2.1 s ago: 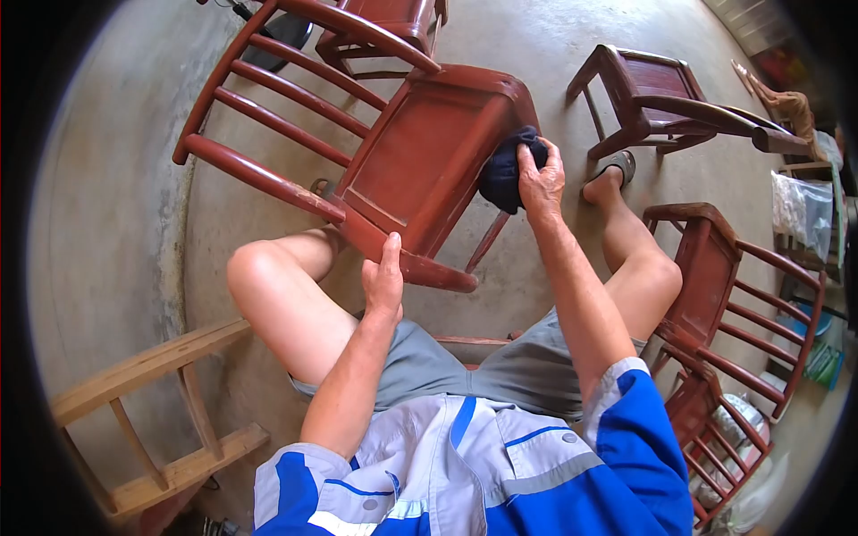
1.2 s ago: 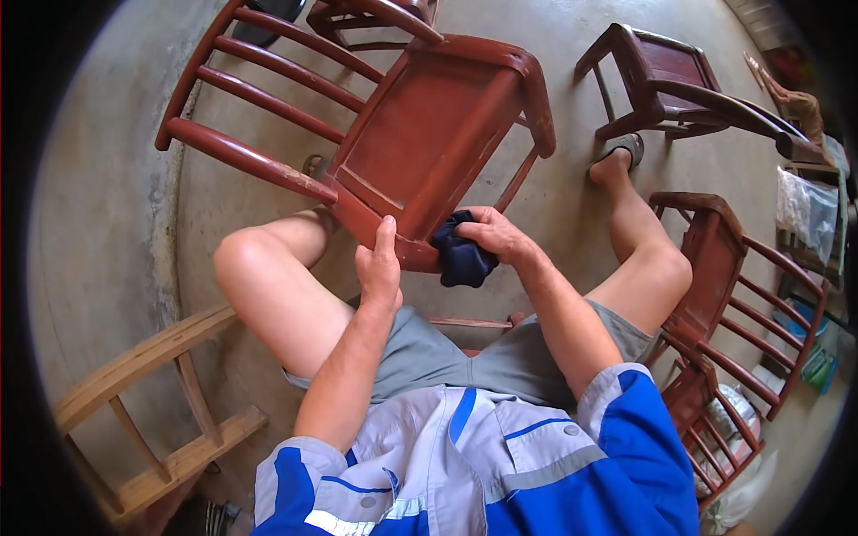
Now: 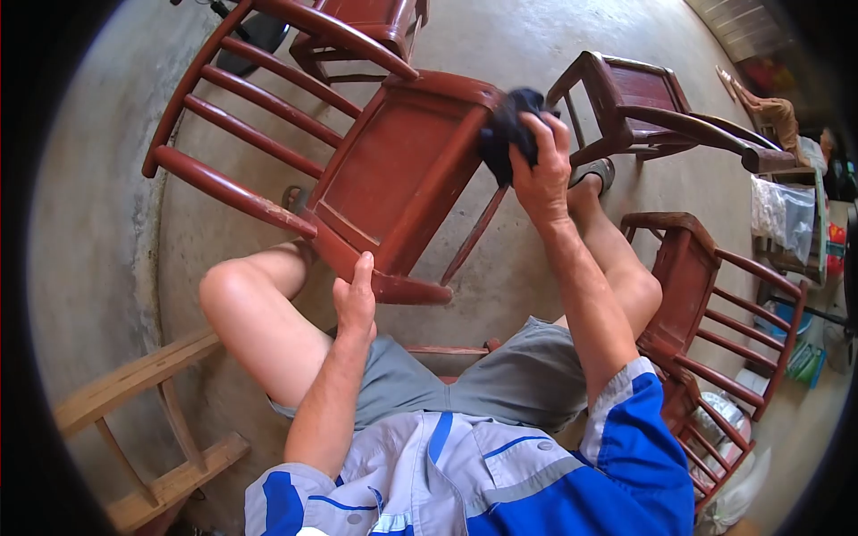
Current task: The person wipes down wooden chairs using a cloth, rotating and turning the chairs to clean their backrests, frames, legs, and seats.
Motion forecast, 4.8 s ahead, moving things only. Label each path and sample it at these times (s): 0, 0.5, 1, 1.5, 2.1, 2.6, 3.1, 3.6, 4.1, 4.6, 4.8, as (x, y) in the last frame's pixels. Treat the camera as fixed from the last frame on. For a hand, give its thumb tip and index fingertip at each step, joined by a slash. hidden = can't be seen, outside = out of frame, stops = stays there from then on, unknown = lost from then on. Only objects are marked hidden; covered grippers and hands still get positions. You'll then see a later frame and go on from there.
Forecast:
dark blue cloth: (509, 131) (513, 217) (516, 95) (514, 165) (486, 177) (483, 213) (496, 202) (505, 201) (455, 238) (561, 78) (434, 64)
red-brown wooden chair: (373, 163) (375, 160) (376, 160) (366, 163) (380, 190) (412, 195) (399, 194) (418, 151) (396, 136) (368, 180) (382, 197)
left hand: (366, 254)/(368, 251) (364, 255)/(367, 251) (367, 254)/(368, 251) (367, 256)/(369, 254) (396, 277)/(405, 279) (424, 325)/(416, 319) outside outside unknown
right hand: (518, 144)/(525, 115) (517, 214)/(516, 199) (527, 78)/(537, 65) (528, 139)/(537, 141) (495, 149)/(513, 136) (496, 194)/(516, 179) (508, 191)/(524, 195) (519, 198)/(529, 198) (463, 247)/(495, 220) (559, 110)/(607, 53) (445, 95)/(464, 34)

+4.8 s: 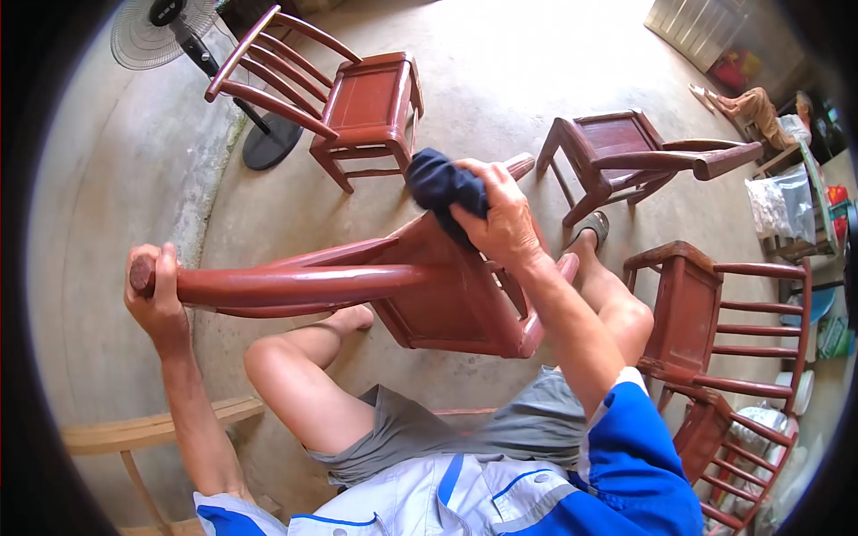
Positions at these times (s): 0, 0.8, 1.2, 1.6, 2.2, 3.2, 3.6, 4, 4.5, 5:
dark blue cloth: (445, 188) (450, 241) (491, 344) (465, 253) (534, 311) (526, 286) (468, 290) (508, 355) (440, 322) (527, 329)
red-brown wooden chair: (422, 281) (416, 295) (409, 311) (414, 316) (414, 312) (404, 324) (409, 320) (408, 321) (398, 312) (408, 311)
left hand: (164, 247)/(162, 268) (163, 294)/(163, 305) (168, 322)/(168, 333) (172, 325)/(172, 337) (171, 326)/(172, 337) (170, 324)/(170, 335) (172, 325)/(171, 336) (170, 322)/(172, 334) (167, 320)/(171, 331) (165, 319)/(168, 327)
right hand: (455, 207)/(462, 164) (469, 260)/(456, 230) (508, 358)/(496, 337) (479, 264)/(479, 232) (533, 313)/(547, 289) (544, 298)/(545, 268) (498, 312)/(466, 286) (516, 364)/(503, 339) (456, 341)/(442, 311) (537, 343)/(534, 311)

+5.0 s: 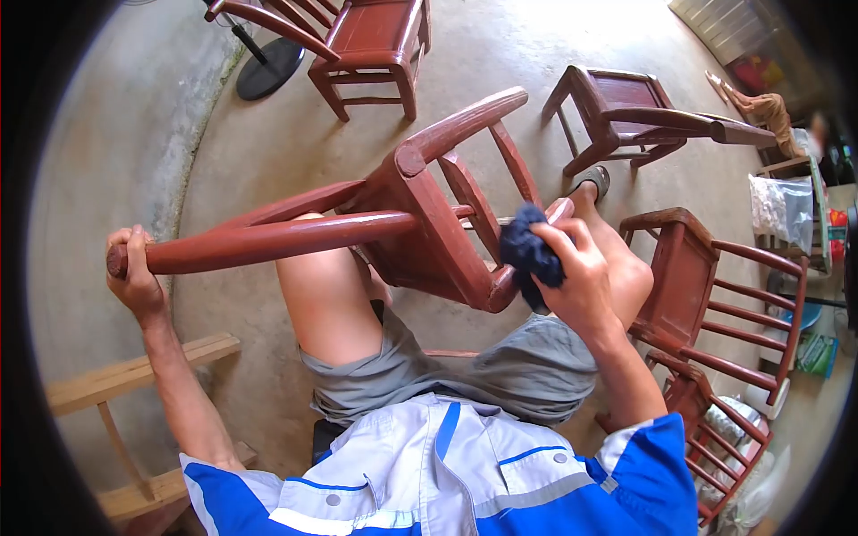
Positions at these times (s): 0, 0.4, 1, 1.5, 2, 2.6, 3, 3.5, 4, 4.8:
dark blue cloth: (527, 251) (503, 255) (511, 157) (572, 231) (545, 243) (511, 270) (507, 279) (491, 295) (566, 239) (556, 166)
red-brown wooden chair: (395, 228) (395, 232) (398, 235) (398, 248) (397, 256) (398, 249) (402, 254) (401, 243) (399, 249) (395, 234)
right hand: (536, 269)/(537, 229) (519, 275)/(497, 263) (499, 181)/(527, 157) (572, 235)/(579, 220) (547, 259)/(550, 241) (529, 287)/(519, 265) (530, 289)/(523, 277) (496, 318)/(503, 288) (569, 250)/(581, 234) (557, 164)/(567, 157)

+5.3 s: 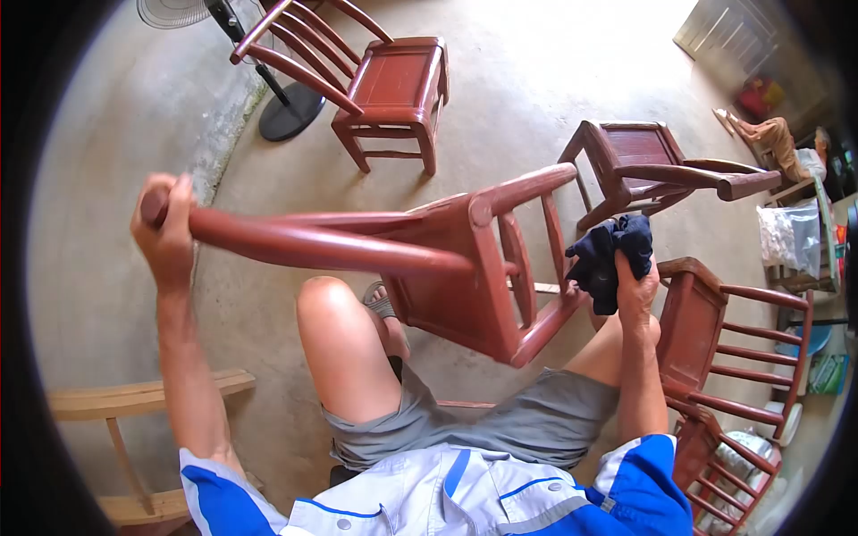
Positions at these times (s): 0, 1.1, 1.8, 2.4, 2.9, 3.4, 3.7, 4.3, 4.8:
dark blue cloth: (610, 257) (576, 267) (560, 279) (506, 274) (512, 284) (523, 267) (532, 234) (518, 239) (510, 241)
red-brown wooden chair: (436, 265) (548, 199) (482, 169) (469, 156) (467, 157) (487, 134) (516, 91) (534, 72) (534, 72)
left hand: (181, 180)/(181, 196) (397, 79)/(396, 13) (326, 82)/(315, 70) (325, 83)/(319, 57) (436, 228)/(400, 222) (460, 202)/(447, 200) (511, 130)/(483, 127) (344, 119)/(323, 131) (338, 91)/(339, 99)
right hand: (618, 250)/(624, 239) (576, 265)/(584, 254) (559, 278)/(571, 263) (509, 281)/(516, 263) (517, 298)/(525, 277) (538, 285)/(534, 251) (546, 253)/(546, 222) (533, 259)/(528, 225) (526, 258)/(523, 230)

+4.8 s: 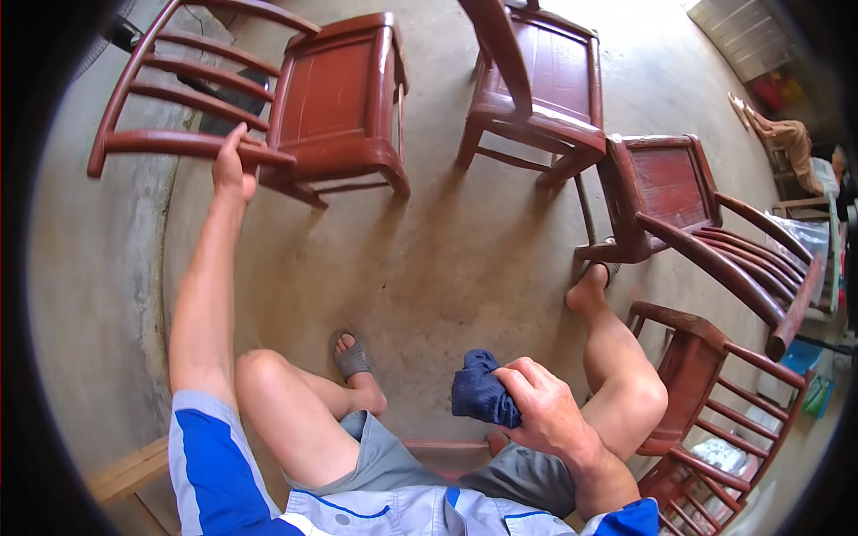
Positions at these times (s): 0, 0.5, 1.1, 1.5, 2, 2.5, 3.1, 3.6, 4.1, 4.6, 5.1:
dark blue cloth: (481, 390) (481, 404) (501, 430) (387, 524) (149, 464) (282, 86) (178, 443) (379, 80) (490, 181) (351, 80) (587, 228)
red-brown wooden chair: (302, 100) (299, 180) (379, 391) (392, 443) (363, 467) (369, 445) (412, 411) (392, 459) (395, 463) (402, 459) (395, 461)
left hand: (243, 125)/(247, 136) (271, 246)/(263, 247) (353, 447)/(344, 444) (342, 461)/(339, 452) (283, 450)/(279, 442) (288, 439)/(282, 438) (261, 406)/(270, 388) (283, 441)/(270, 438) (283, 445)/(271, 441) (281, 438)/(272, 434) (282, 445)/(272, 439)
right hand: (500, 411)/(500, 378) (495, 426)/(499, 395) (504, 431)/(517, 418) (394, 529)/(408, 522) (173, 476)/(147, 460) (266, 133)/(304, 36) (178, 478)/(162, 470) (351, 21)/(444, 25) (502, 220)/(535, 186) (343, 115)/(428, 12) (595, 236)/(642, 187)

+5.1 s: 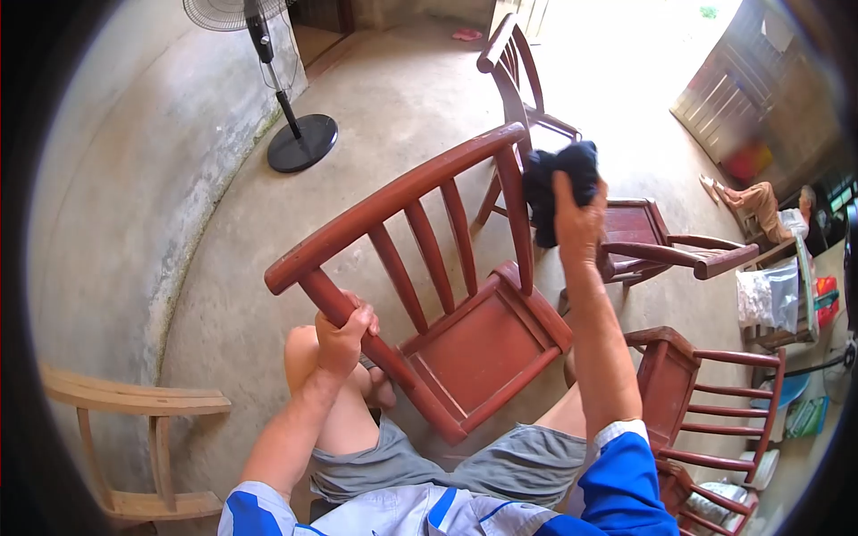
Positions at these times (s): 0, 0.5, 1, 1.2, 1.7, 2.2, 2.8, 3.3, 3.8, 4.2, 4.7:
dark blue cloth: (556, 181) (500, 182) (516, 296) (514, 288) (504, 195) (514, 290) (445, 194) (463, 291) (445, 206) (460, 270) (470, 292)
red-brown wooden chair: (456, 319) (457, 314) (456, 314) (458, 316) (456, 312) (461, 319) (443, 329) (441, 325) (441, 327) (436, 325) (438, 339)
right hand: (557, 175)/(577, 169) (494, 177)/(527, 153) (510, 283)/(535, 265) (509, 278)/(533, 260) (498, 168)/(500, 154) (514, 277)/(531, 263) (435, 175)/(453, 164) (456, 273)/(472, 261) (425, 197)/(458, 172) (448, 259)/(466, 249) (470, 282)/(478, 270)

